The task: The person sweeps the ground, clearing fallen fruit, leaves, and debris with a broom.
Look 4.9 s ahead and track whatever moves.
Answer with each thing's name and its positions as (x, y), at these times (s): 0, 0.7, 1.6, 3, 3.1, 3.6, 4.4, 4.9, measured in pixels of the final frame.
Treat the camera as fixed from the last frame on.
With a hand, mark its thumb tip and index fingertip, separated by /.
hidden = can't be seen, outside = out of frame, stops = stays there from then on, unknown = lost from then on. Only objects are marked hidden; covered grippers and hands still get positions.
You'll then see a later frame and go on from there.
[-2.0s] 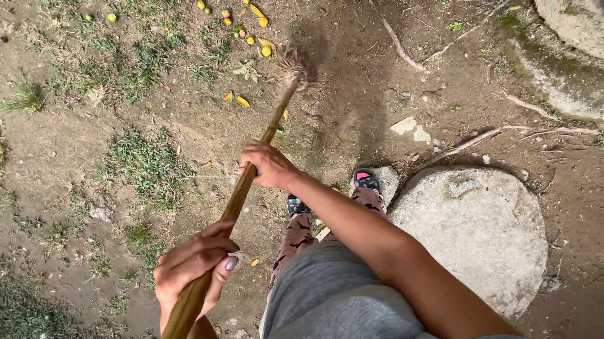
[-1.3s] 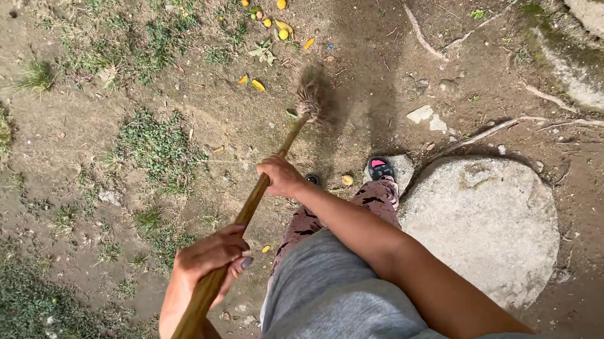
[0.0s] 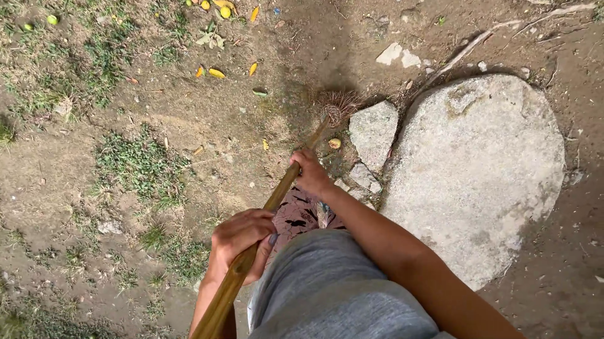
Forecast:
wooden-handled broom: (279, 192) (279, 272) (253, 334) (246, 321) outside (256, 320) (228, 288) (168, 246)
round yellow fruit: (334, 143) (334, 143) (263, 237) (239, 94) stops
left hand: (274, 232)/(274, 236) outside outside outside outside outside outside (166, 333)/outside
right hand: (292, 175)/(291, 167) (276, 244)/(279, 242) (263, 283)/(253, 276) (264, 282)/(267, 281) (241, 300)/(246, 299) (267, 279)/(274, 279) (248, 251)/(247, 249) (189, 225)/(192, 223)

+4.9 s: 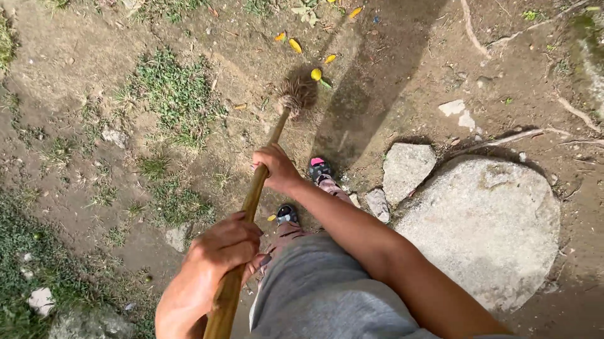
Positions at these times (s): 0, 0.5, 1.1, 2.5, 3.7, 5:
wooden-handled broom: (257, 186) (313, 144) (255, 66) outside outside outside
round yellow fruit: (316, 73) (316, 73) outside outside stops
left hand: (270, 269)/(256, 270) (317, 166)/(305, 173) (259, 82)/(243, 93) outside outside outside
right hand: (256, 176)/(261, 175) (310, 141)/(316, 137) (254, 84)/(264, 82) outside outside outside

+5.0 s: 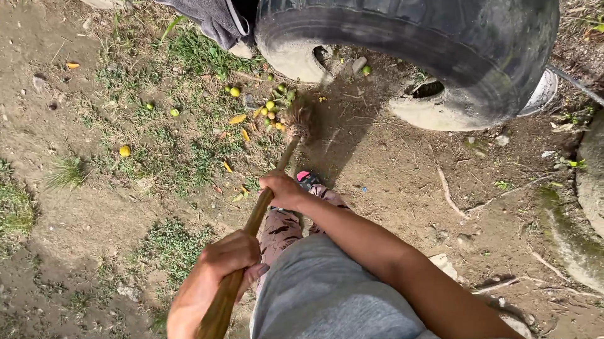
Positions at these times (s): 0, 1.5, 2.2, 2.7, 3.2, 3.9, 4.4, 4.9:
wooden-handled broom: (261, 205) (246, 197) (177, 213) (119, 226) (106, 244) (118, 253) (17, 247) (184, 176)
pile of fallen fruit and leaves: (272, 111) (224, 88) (145, 102) (80, 115) (81, 124) (48, 138) (30, 127) (73, 85)
left hand: (269, 269)/(257, 274) (253, 257)/(246, 252) (140, 263)/(138, 275) (36, 322)/(29, 333) (55, 307)/(41, 317) (45, 303)/(42, 311) outside (124, 197)/(120, 196)
right hand: (268, 196)/(274, 195) (243, 190)/(255, 185) (200, 206)/(206, 204) (150, 215)/(161, 212) (147, 229)/(145, 227) (174, 235)/(171, 233) (76, 223)/(80, 219) (219, 153)/(223, 156)

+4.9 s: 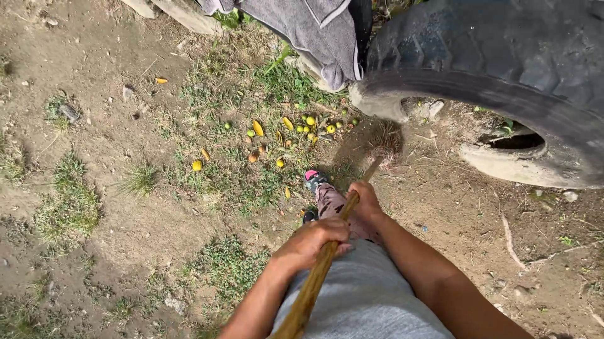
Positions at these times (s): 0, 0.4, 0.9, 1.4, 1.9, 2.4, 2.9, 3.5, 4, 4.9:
wooden-handled broom: (343, 213) (285, 185) (296, 168) (247, 165) (238, 162) (248, 152) (203, 149) (233, 174) (210, 196) (152, 299)
pile of fallen fruit and leaves: (300, 130) (293, 104) (289, 100) (241, 90) (226, 101) (225, 99) (217, 93) (210, 101) (210, 101) (215, 150)
left hand: (345, 243)/(335, 240) (292, 234)/(277, 238) (299, 185)/(292, 188) (234, 236)/(211, 243) (239, 185)/(220, 197) (223, 169)/(211, 181) (214, 201)/(187, 210) (215, 191)/(209, 201) (168, 266)/(161, 279) outside
right hand: (346, 186)/(349, 189) (284, 177)/(299, 174) (302, 164)/(308, 160) (247, 163)/(263, 163) (241, 160)/(251, 156) (260, 145)/(271, 148) (205, 148)/(216, 147) (250, 171)/(258, 168) (221, 193)/(234, 190) (167, 271)/(177, 270)

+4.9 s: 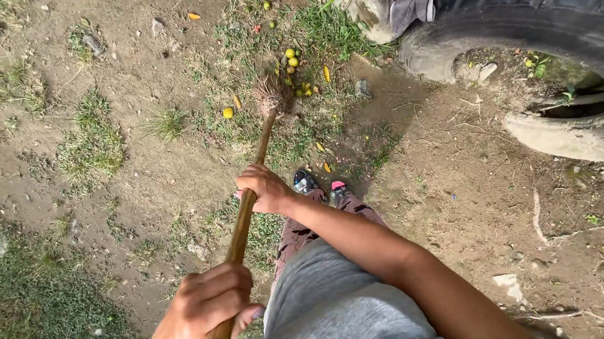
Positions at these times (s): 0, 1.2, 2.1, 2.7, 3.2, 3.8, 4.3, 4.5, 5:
wooden-handled broom: (245, 211) (287, 214) (218, 199) (176, 151) (230, 108) (161, 71) (140, 104) (79, 99) (169, 77)
pile of fallen fruit and leaves: (294, 77) (275, 79) (275, 79) (246, 63) outside outside (175, 2) outside (175, 23)
left hand: (263, 299)/(241, 307) (268, 265)/(264, 262) (186, 245)/(182, 247) (137, 239)/(115, 242) (195, 110)/(182, 117) (97, 77)/(103, 78) (98, 127)/(115, 109) (27, 140)/(44, 125) (122, 82)/(130, 77)
right hand: (239, 197)/(251, 196) (296, 201)/(297, 200) (233, 184)/(233, 182) (192, 139)/(187, 132) (254, 121)/(255, 117) (195, 94)/(199, 87) (169, 116)/(173, 111) (111, 115)/(121, 109) (205, 87)/(203, 81)

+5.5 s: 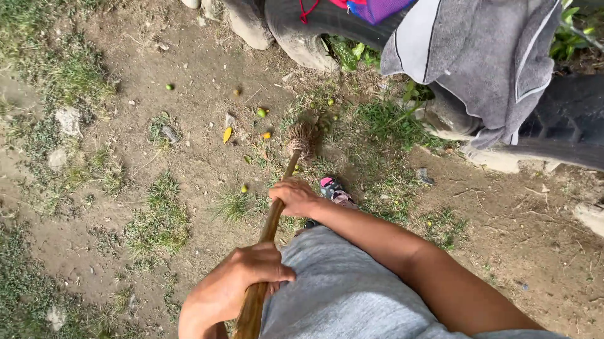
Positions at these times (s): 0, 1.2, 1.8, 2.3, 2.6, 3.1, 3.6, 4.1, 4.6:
wooden-handled broom: (274, 217) (293, 160) (266, 157) (312, 187) (268, 229) (194, 302) (215, 286) (184, 319) (211, 326)
pile of fallen fruit and leaves: (267, 132) (277, 107) (276, 118) (270, 134) (270, 134) (229, 159) (218, 177) stops
left hand: (283, 289)/(292, 275) (302, 186)/(305, 182) (292, 197)/(296, 186) (307, 187)/(311, 184) (262, 260)/(267, 252) outside outside/(203, 331) outside outside
right hand: (274, 204)/(280, 202) (297, 164)/(307, 161) (255, 157)/(264, 151) (326, 187)/(327, 182) (279, 221)/(283, 217) (209, 271)/(219, 270) (232, 265)/(233, 262) (201, 290)/(209, 287) (235, 307)/(230, 305)

